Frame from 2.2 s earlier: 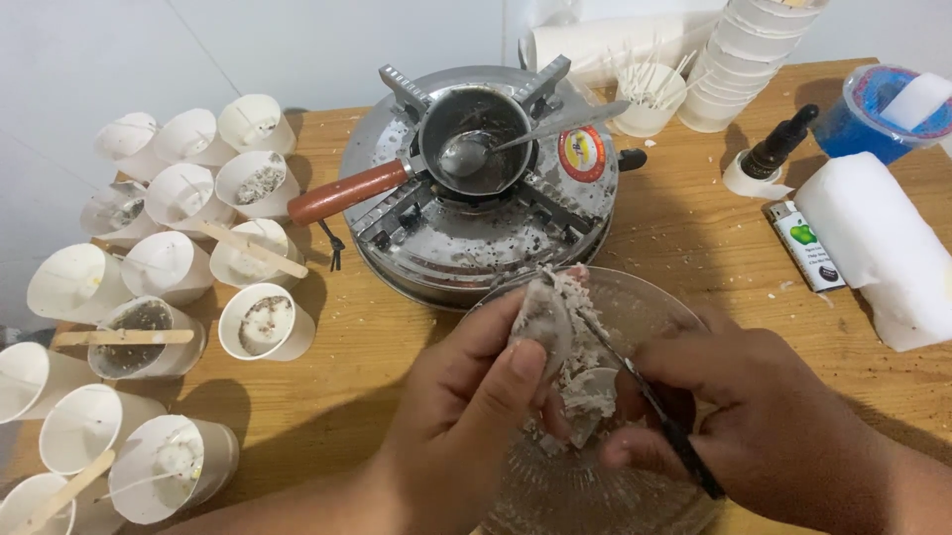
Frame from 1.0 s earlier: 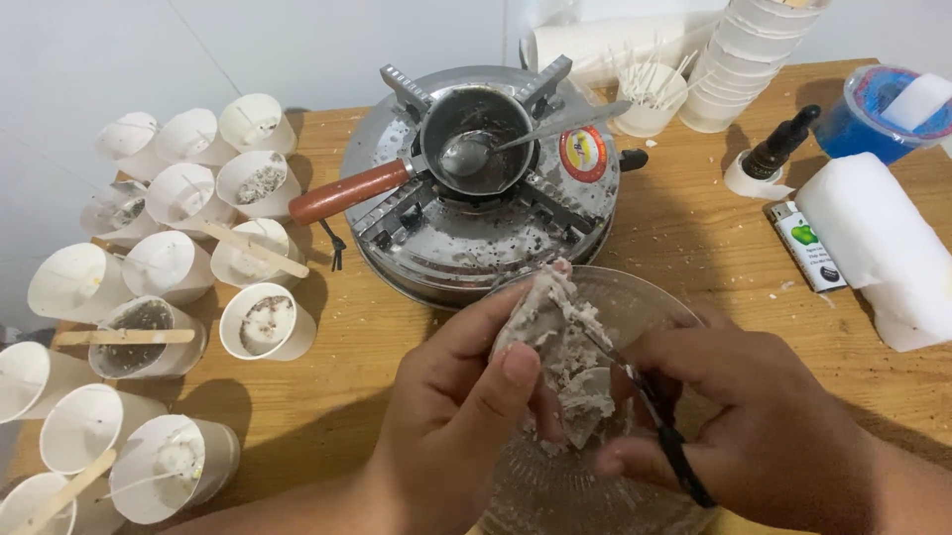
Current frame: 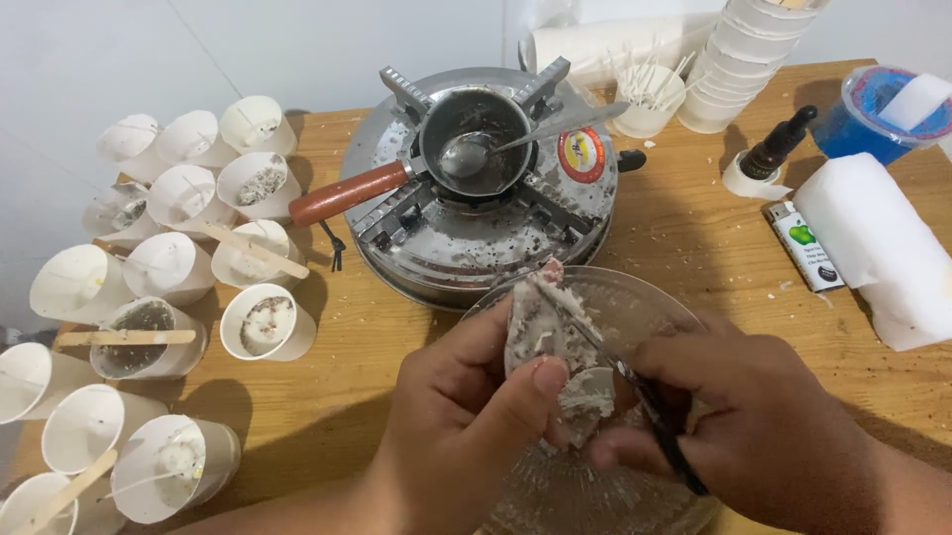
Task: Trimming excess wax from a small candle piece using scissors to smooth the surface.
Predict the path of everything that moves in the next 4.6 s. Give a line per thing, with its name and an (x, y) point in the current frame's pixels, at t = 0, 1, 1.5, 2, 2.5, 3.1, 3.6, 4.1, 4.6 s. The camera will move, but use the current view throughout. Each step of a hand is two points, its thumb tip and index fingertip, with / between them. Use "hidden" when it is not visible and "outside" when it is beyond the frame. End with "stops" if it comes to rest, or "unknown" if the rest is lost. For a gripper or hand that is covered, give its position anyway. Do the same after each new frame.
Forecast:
small white wax candle piece: (534, 328) (539, 328) (545, 333) (553, 336) (544, 348) (543, 349) (538, 340) (547, 353) (546, 353)
left hand: (553, 369)/(565, 297) (545, 364)/(572, 282) (554, 373)/(587, 305) (537, 363)/(580, 283) (507, 343)/(586, 312) (504, 345)/(582, 285) (501, 333)/(570, 270) (509, 340)/(600, 293) (511, 333)/(607, 330)
right hand: (596, 460)/(647, 415) (601, 484)/(652, 426) (606, 483)/(654, 430) (612, 479)/(644, 432) (602, 467)/(655, 434) (595, 452)/(657, 423) (594, 456)/(666, 428) (595, 454)/(659, 427) (596, 447)/(666, 425)

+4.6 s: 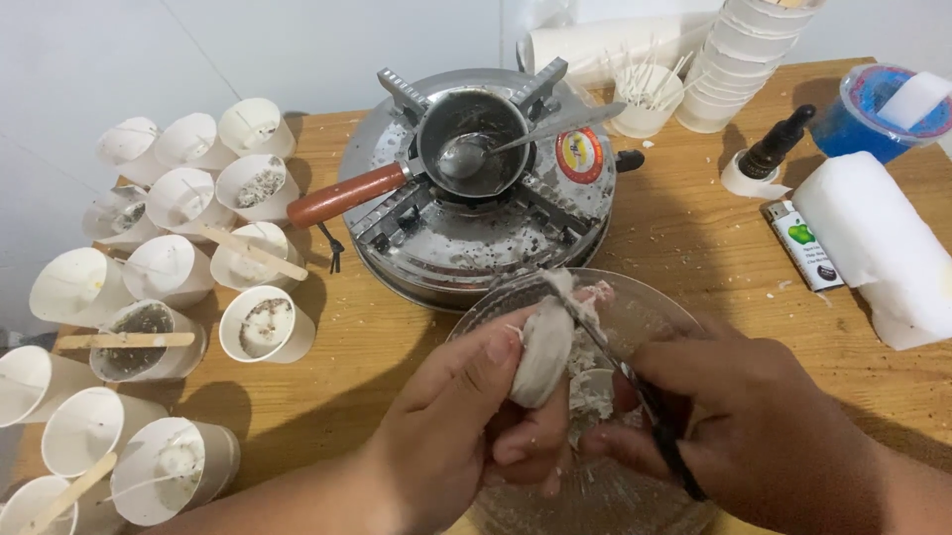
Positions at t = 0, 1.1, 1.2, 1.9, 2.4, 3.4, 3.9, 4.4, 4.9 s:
small white wax candle piece: (543, 354) (539, 338) (541, 341) (528, 325) (523, 323) (522, 322) stops
left hand: (507, 334)/(604, 331) (479, 339)/(573, 274) (480, 340)/(580, 279) (502, 329)/(543, 253) (536, 355)/(533, 344) (536, 349)/(530, 344) (539, 347)/(527, 349) (539, 350)/(548, 311) (541, 348)/(547, 289)
right hand: (595, 448)/(664, 425) (592, 445)/(585, 365) (592, 445)/(590, 376) (590, 448)/(593, 357) (591, 455)/(630, 410) (598, 460)/(669, 426) (598, 471)/(664, 428) (605, 485)/(663, 432) (603, 476)/(656, 433)

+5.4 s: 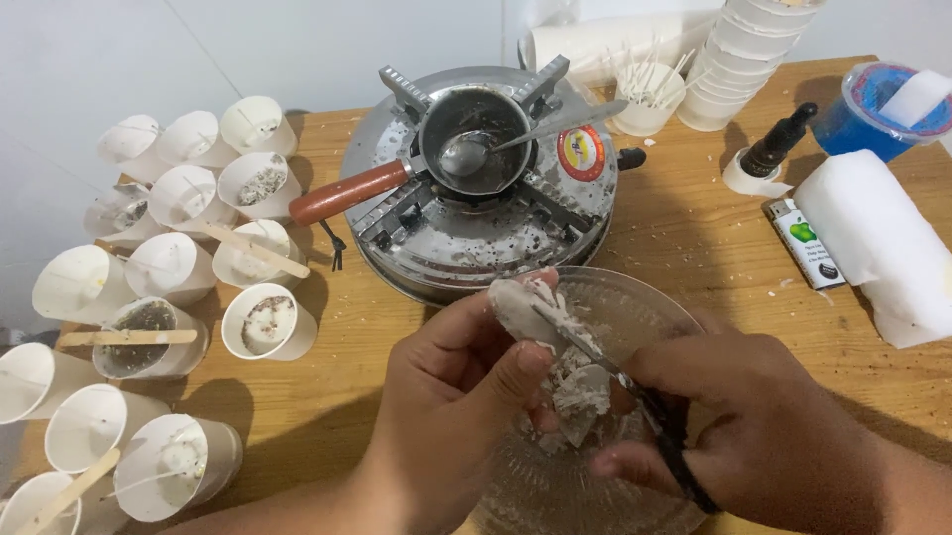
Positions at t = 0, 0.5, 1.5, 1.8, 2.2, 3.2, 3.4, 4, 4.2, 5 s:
small white wax candle piece: (527, 314) (529, 312) (526, 314) (526, 313) (529, 313) (547, 324) (549, 326) (556, 328) (555, 325) (521, 304)
left hand: (543, 351)/(547, 282) (542, 353)/(547, 279) (541, 349)/(548, 291) (542, 350)/(544, 276) (544, 353)/(543, 275) (559, 366)/(558, 280) (555, 365)/(560, 288) (546, 357)/(573, 281) (538, 353)/(573, 281) (510, 323)/(518, 263)
right hand: (601, 470)/(653, 425) (605, 475)/(653, 429) (602, 465)/(643, 434) (604, 474)/(648, 431) (604, 473)/(661, 434) (611, 490)/(641, 423) (608, 471)/(645, 432) (602, 487)/(636, 430) (601, 462)/(638, 427) (596, 458)/(653, 427)

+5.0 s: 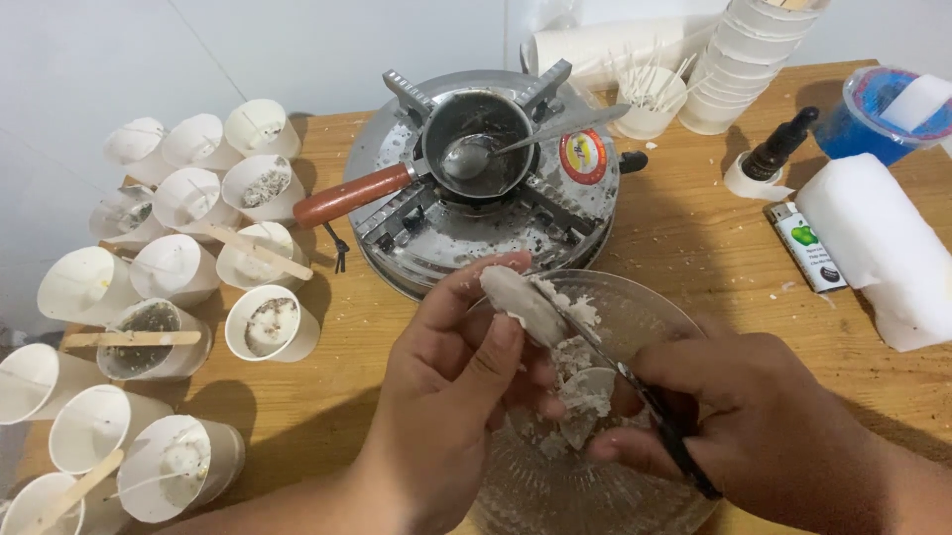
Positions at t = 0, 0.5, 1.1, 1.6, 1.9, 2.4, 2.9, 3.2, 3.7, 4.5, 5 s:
left hand: (513, 324)/(520, 265) (515, 327)/(522, 269) (522, 337)/(528, 267) (527, 342)/(528, 267) (523, 339)/(524, 264) (531, 348)/(526, 276) stops
right hand: (597, 459)/(655, 429) (600, 469)/(656, 427) (607, 497)/(664, 429) (606, 485)/(650, 429) (600, 472)/(651, 429) (599, 462)/(656, 427) (599, 467)/(665, 433) (604, 482)/(655, 432) (599, 481)/(655, 429) (606, 472)/(655, 435) (600, 461)/(651, 431)

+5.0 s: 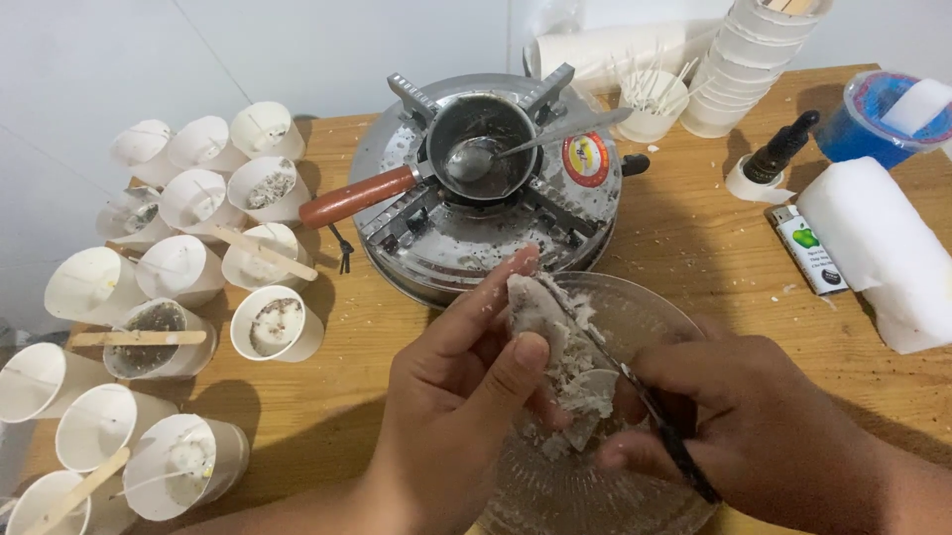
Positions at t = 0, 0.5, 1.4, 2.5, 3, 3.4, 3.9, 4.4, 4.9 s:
left hand: (534, 343)/(525, 256) (549, 351)/(536, 262) (522, 334)/(540, 270) (521, 336)/(525, 261) (520, 333)/(518, 264) (523, 333)/(521, 263) (528, 337)/(527, 259) (541, 349)/(532, 260) (548, 355)/(543, 267)
right hand: (602, 462)/(653, 432) (600, 470)/(661, 431) (597, 466)/(637, 428) (598, 460)/(672, 433) (599, 460)/(656, 435) (602, 472)/(648, 432) (600, 469)/(649, 438) (602, 466)/(661, 434) (602, 472)/(654, 430)

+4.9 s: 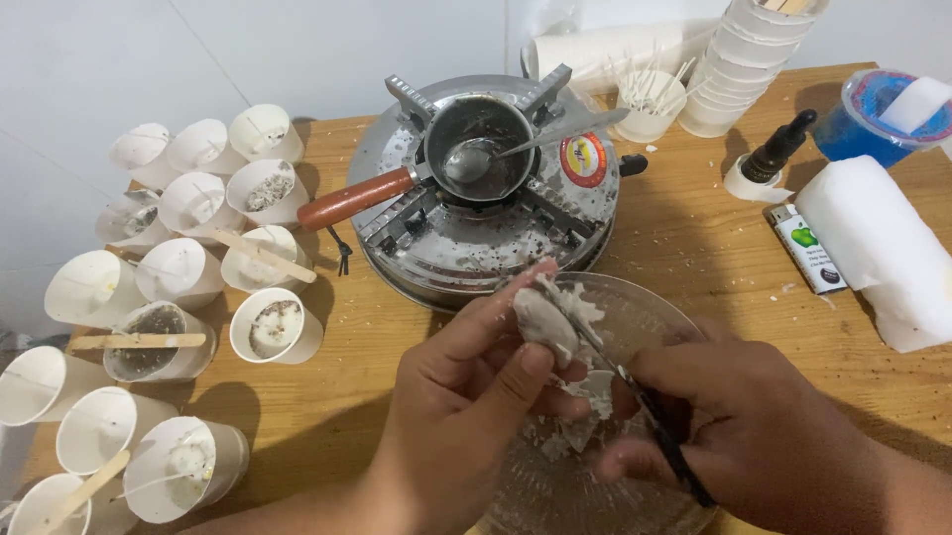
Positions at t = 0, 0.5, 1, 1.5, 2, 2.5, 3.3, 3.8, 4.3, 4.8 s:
small white wax candle piece: (546, 325) (552, 328) (557, 328) (561, 331) (563, 333) (555, 329) (526, 317) stops
left hand: (546, 356)/(540, 268) (550, 358)/(553, 275) (552, 357)/(558, 273) (556, 359)/(565, 279) (556, 366)/(569, 292) (541, 353)/(549, 272) (504, 329)/(512, 272) (507, 325)/(505, 282) (511, 328)/(500, 288) (506, 328)/(494, 293)
right hand: (601, 473)/(653, 430) (601, 483)/(643, 427) (601, 482)/(636, 423) (602, 481)/(647, 431) (596, 473)/(654, 431) (598, 459)/(641, 427) (588, 456)/(608, 400) (588, 455)/(610, 397) (593, 461)/(628, 418) (596, 470)/(623, 418)

